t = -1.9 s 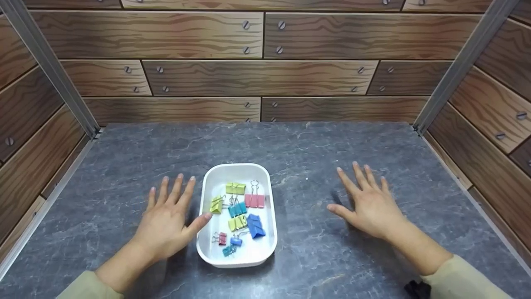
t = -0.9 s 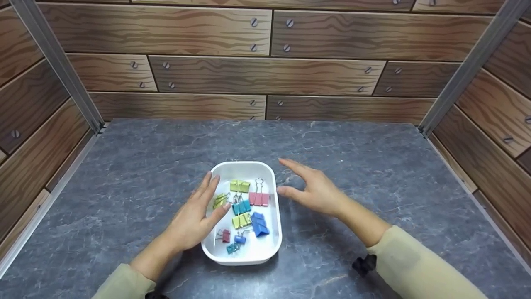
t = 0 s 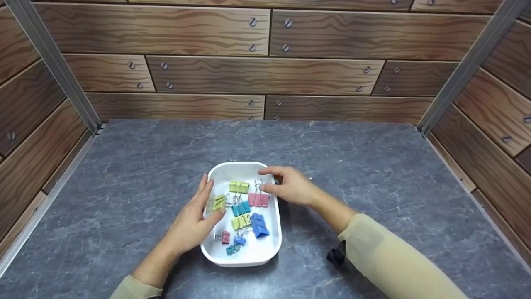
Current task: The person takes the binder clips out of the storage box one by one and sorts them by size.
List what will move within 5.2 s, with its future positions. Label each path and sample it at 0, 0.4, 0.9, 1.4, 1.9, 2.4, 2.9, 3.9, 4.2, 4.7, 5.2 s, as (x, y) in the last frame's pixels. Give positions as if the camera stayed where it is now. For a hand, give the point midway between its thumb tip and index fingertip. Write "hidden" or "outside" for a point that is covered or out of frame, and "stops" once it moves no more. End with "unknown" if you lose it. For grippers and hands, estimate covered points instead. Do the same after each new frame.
large pink binder clip: (259, 199) (259, 200) (257, 194) (258, 176) (298, 172) (302, 180) (297, 183) stops
right hand: (267, 184) (266, 186) (263, 185) (268, 166) (306, 159) (308, 168) (303, 170) (308, 165) (311, 154) (288, 163) (260, 201)

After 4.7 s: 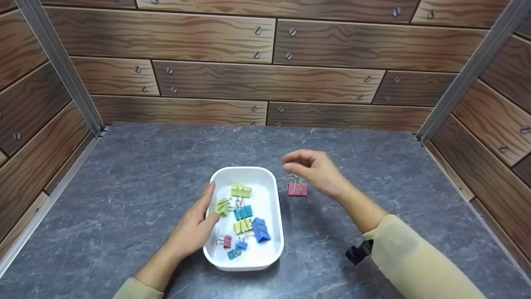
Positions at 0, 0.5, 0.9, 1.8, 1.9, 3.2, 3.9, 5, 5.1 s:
large blue binder clip: (261, 230) (261, 230) (261, 230) (262, 233) (263, 233) (261, 236) (260, 215) (326, 180) (326, 182)
right hand: (290, 169) (262, 205) (258, 220) (258, 226) (259, 227) (260, 227) (267, 201) (335, 168) (336, 169)

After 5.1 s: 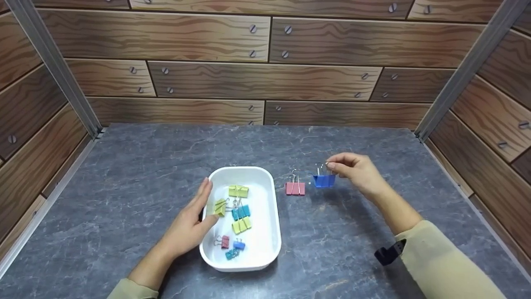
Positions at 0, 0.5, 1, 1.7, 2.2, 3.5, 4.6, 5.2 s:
right hand: (333, 167) (331, 171) (328, 175) (326, 176) (333, 164) (246, 183) (244, 193) (245, 191)

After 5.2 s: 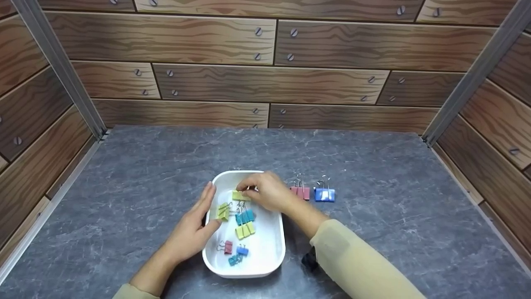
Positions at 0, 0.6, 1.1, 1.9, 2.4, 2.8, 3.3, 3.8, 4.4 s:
large yellow binder clip: (241, 196) (244, 196) (245, 192) (288, 171) (335, 169) (351, 182) (355, 193) stops
right hand: (248, 195) (251, 186) (251, 182) (295, 159) (340, 157) (354, 171) (357, 181) stops

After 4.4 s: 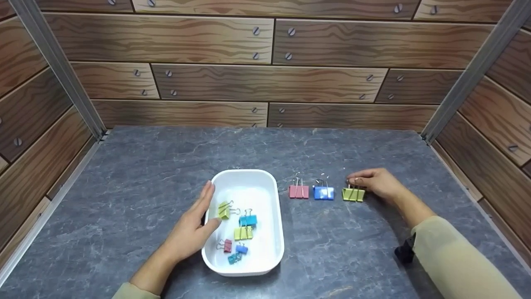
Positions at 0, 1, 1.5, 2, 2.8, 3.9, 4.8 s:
right hand: (353, 183) (366, 168) (340, 155) (290, 173) (256, 208) (256, 213) (256, 203)

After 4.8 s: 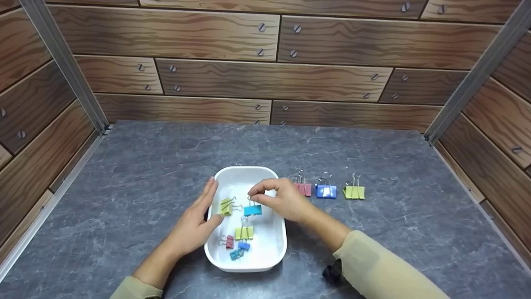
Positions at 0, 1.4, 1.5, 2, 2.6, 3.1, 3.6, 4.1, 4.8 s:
medium teal binder clip: (253, 210) (303, 202) (303, 206) (305, 214) stops
right hand: (258, 200) (308, 190) (308, 193) (310, 202) (311, 202) (311, 203) (314, 201) (319, 193) (296, 176)

